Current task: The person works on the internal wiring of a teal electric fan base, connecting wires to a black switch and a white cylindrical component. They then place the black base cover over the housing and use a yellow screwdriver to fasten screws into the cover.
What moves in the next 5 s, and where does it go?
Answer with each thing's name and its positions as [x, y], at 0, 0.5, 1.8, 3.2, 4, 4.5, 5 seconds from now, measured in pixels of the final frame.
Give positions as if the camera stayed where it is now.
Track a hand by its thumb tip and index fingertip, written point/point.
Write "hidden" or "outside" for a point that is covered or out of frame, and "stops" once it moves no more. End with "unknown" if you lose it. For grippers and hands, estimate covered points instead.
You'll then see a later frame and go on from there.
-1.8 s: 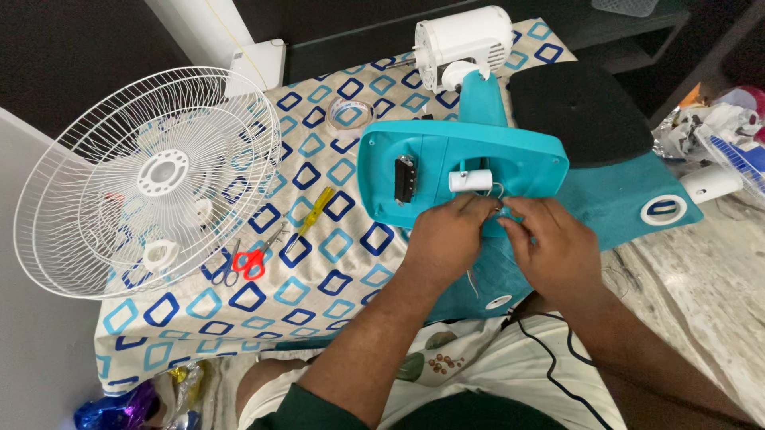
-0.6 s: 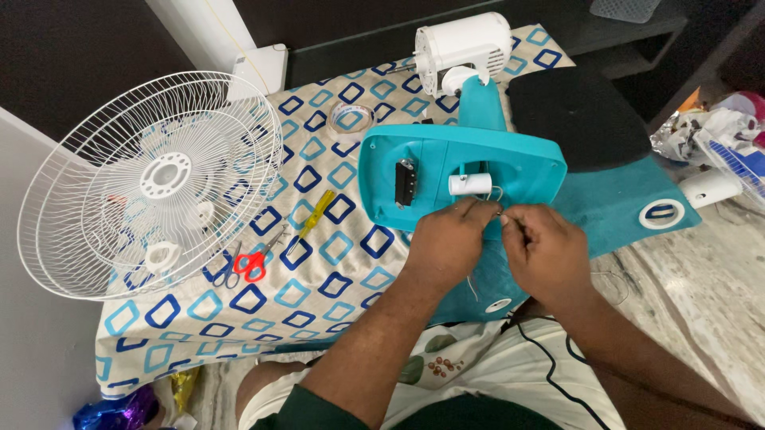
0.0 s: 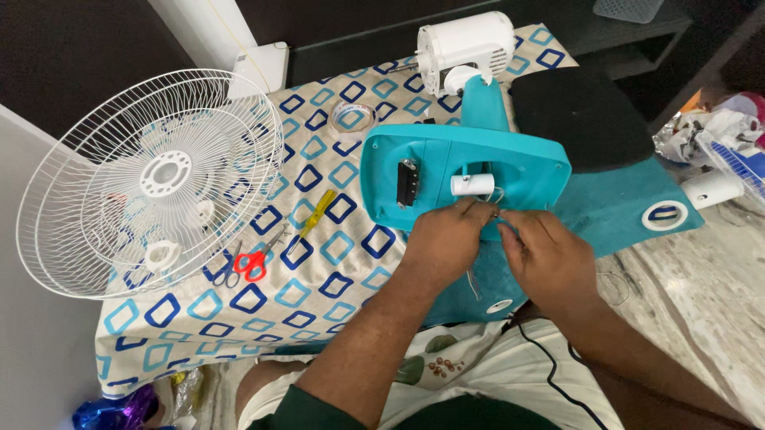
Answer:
bunch of thin colored fan wires: [496, 214] [495, 220] [463, 233] [426, 249] [446, 228] [436, 238] [443, 244]
left hand: [479, 223]/[491, 210] [477, 231]/[496, 211] [459, 264]/[453, 270] [427, 307]/[417, 247] [393, 258]/[404, 256] [389, 258]/[403, 259] [432, 295]/[440, 282]
right hand: [501, 231]/[507, 217] [496, 228]/[493, 231] [488, 226]/[468, 229] [431, 256]/[419, 238] [481, 188]/[480, 185] [466, 225]/[451, 206] [456, 223]/[459, 213]

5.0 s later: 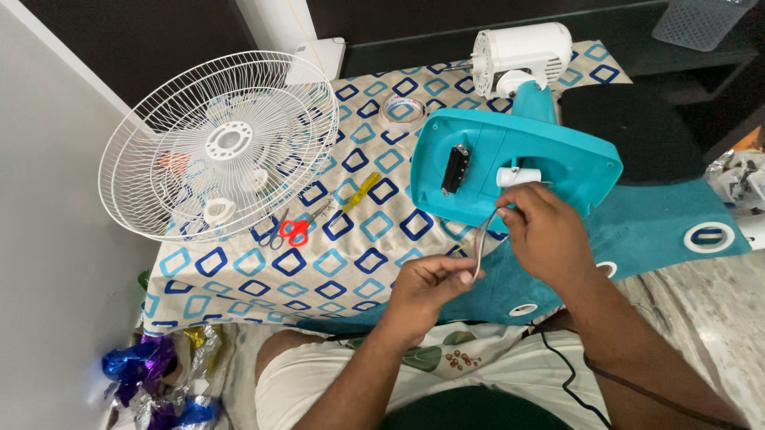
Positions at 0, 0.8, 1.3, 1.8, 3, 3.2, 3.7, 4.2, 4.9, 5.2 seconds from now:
bunch of thin colored fan wires: [484, 231] [486, 230] [475, 244] [474, 241] [471, 205] [471, 205] [468, 204] [467, 197] stops
left hand: [468, 276]/[476, 267] [437, 233]/[451, 227] [461, 245]/[468, 240] [458, 241]/[459, 240] [423, 198]/[414, 175] stops
right hand: [499, 213]/[503, 203] [503, 236]/[500, 230] [471, 252]/[465, 230] [468, 252]/[467, 235] [467, 205]/[474, 207] [467, 205]/[472, 209] [460, 204]/[475, 188] [461, 196]/[468, 190] [463, 194]/[468, 189] [462, 195]/[469, 196]

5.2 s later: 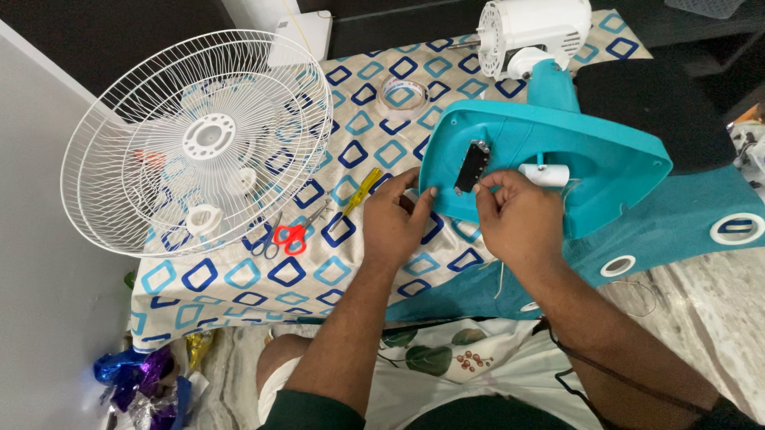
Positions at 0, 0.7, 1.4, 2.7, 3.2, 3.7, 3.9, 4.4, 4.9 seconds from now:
bunch of thin colored fan wires: [482, 189] [481, 188] [513, 229] [492, 199] [472, 207] [486, 211] [481, 216] [482, 225] [483, 230]
left hand: [435, 192]/[425, 171] [435, 192]/[424, 170] [432, 189]/[423, 171] [432, 192]/[423, 175] [463, 215]/[457, 201] [442, 212]/[450, 232] [459, 220]/[456, 214] [467, 224]/[467, 241] [458, 229]/[452, 224]
right hand: [477, 189]/[484, 189] [479, 187]/[482, 187] [518, 240]/[516, 222] [492, 191]/[496, 178] [478, 214]/[478, 203] [495, 218]/[497, 209] [488, 226]/[490, 216] [480, 244]/[482, 237] [481, 240]/[486, 236]

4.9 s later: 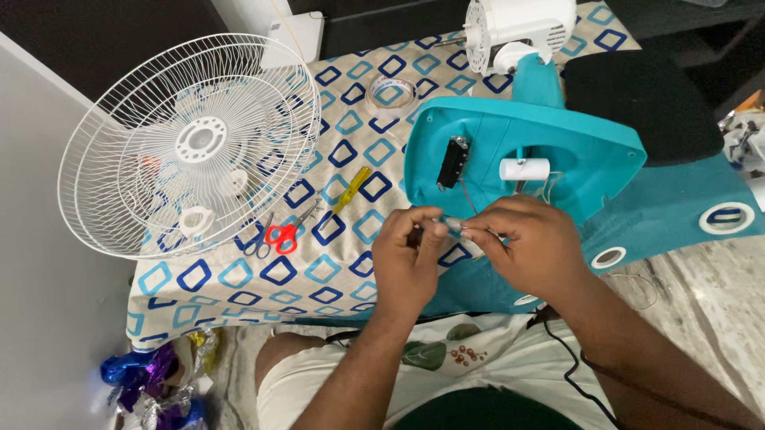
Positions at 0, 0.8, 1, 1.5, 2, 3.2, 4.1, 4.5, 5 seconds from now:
bunch of thin colored fan wires: [466, 223] [468, 235] [469, 237] [468, 233] [468, 235] [468, 235] [468, 195] [470, 187] [468, 182]
left hand: [441, 223]/[436, 218] [449, 225]/[448, 249] [442, 216]/[453, 258] [456, 233]/[448, 236] [445, 233]/[447, 260] [449, 226]/[442, 247] [400, 175]/[391, 201] [381, 163]/[382, 176] [393, 162]/[388, 179]
right hand: [465, 234]/[470, 230] [464, 254]/[464, 244] [462, 253]/[466, 245] [463, 247]/[469, 238] [465, 253]/[465, 243] [464, 254]/[470, 246] [471, 205]/[472, 199] [467, 193]/[471, 187] [465, 190]/[472, 187]

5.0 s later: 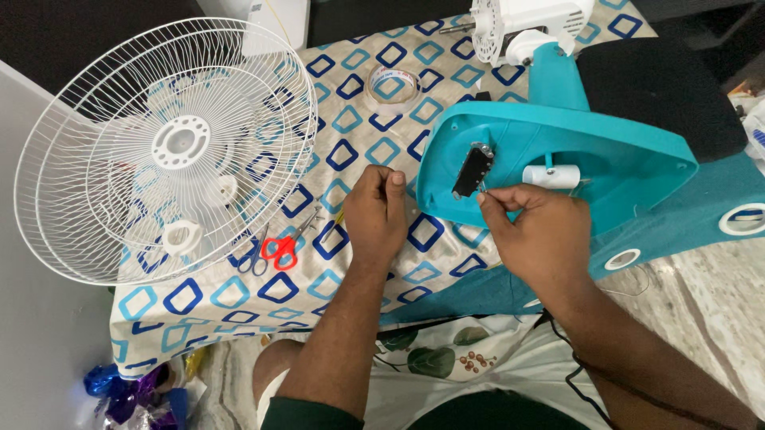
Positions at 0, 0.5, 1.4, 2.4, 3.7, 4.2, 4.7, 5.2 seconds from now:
right hand: [481, 200]/[487, 196] [480, 196]/[486, 194] [476, 190]/[487, 184] [476, 189]/[486, 174] [475, 194]/[488, 173] [476, 196]/[500, 170] [476, 193]/[491, 171] [474, 193]/[486, 178]

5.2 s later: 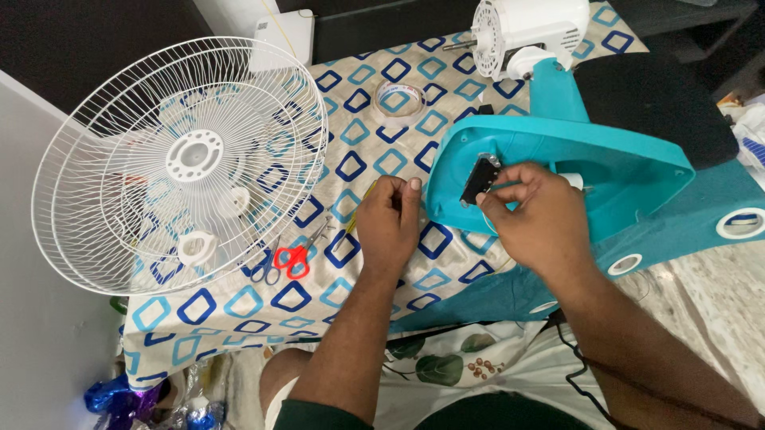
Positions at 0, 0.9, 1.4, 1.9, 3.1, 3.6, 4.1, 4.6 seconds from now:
right hand: [480, 199]/[491, 185] [477, 205]/[496, 187] [487, 199]/[496, 188] [492, 199]/[500, 188] [492, 201]/[502, 188] [490, 198]/[496, 188] [491, 193]/[496, 186] [495, 206]/[512, 175]

